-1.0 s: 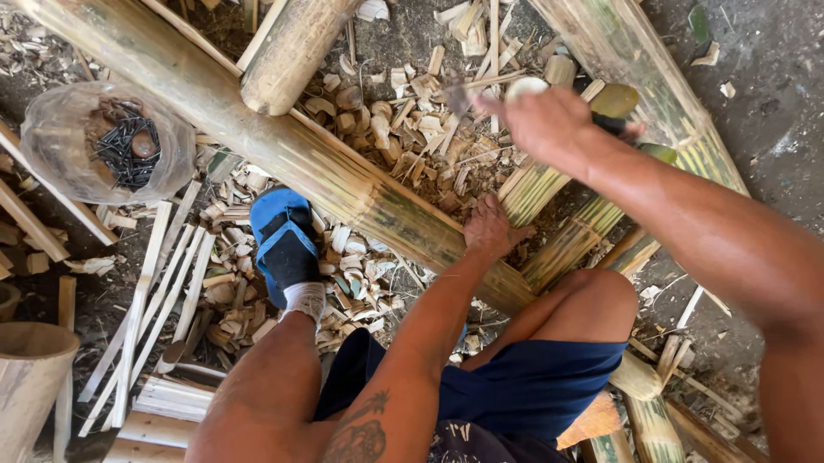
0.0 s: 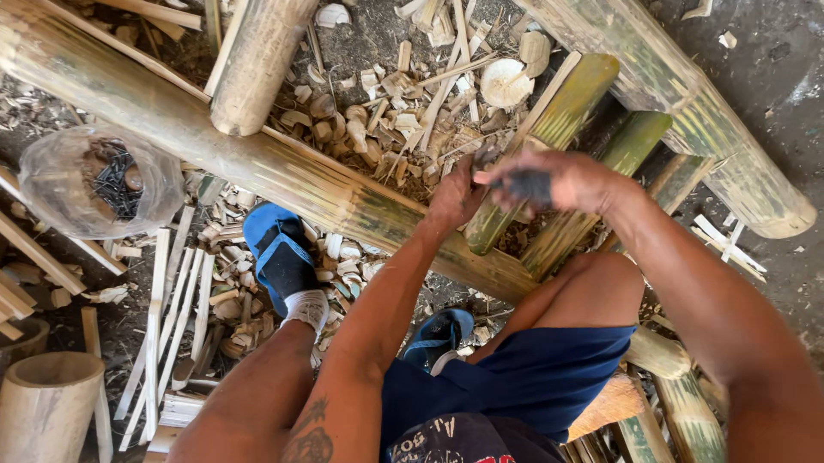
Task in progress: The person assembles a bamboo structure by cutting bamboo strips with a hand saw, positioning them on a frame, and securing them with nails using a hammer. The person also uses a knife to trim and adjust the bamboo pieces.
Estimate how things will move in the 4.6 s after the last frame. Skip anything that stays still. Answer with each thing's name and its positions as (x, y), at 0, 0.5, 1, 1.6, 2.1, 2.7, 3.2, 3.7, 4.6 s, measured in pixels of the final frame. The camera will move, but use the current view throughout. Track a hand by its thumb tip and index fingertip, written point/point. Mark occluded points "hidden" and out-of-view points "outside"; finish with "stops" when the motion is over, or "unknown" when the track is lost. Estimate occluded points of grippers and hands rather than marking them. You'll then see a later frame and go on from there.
hammer with black-wrapped wooden handle: (515, 183) (470, 78) (443, 121) (391, 273) (475, 69) (410, 222) (444, 79) (431, 111) (410, 105)
left hand: (482, 186)/(478, 162) (502, 164)/(488, 168) (485, 195)/(488, 186) (364, 140)/(371, 136) (369, 159)/(376, 149) (299, 82)/(319, 76) (410, 168)/(415, 163) (267, 95)/(280, 84) (372, 141)/(378, 131)
right hand: (519, 159)/(496, 169) (453, 93)/(464, 86) (430, 110)/(438, 110) (382, 195)/(389, 197) (457, 69)/(468, 65) (370, 171)/(380, 161) (437, 83)/(442, 75) (368, 114)/(373, 115) (408, 110)/(412, 94)

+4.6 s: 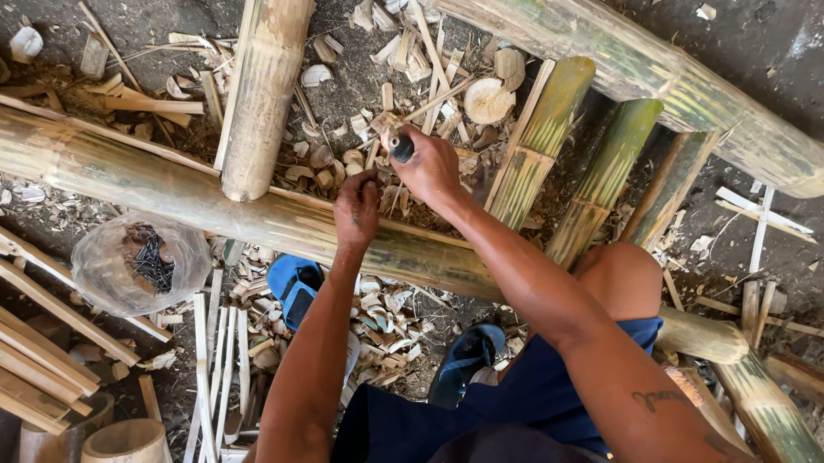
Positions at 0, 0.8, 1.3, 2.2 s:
hammer with black-wrapped wooden handle: (398, 143) (424, 185) (404, 165) (478, 178)
left hand: (368, 182)/(373, 172) (324, 182)/(328, 169) (349, 180)/(361, 177) (468, 210)/(468, 178)
right hand: (397, 147)/(398, 132) (399, 167)/(393, 157) (403, 186)/(402, 179) (428, 145)/(432, 123)

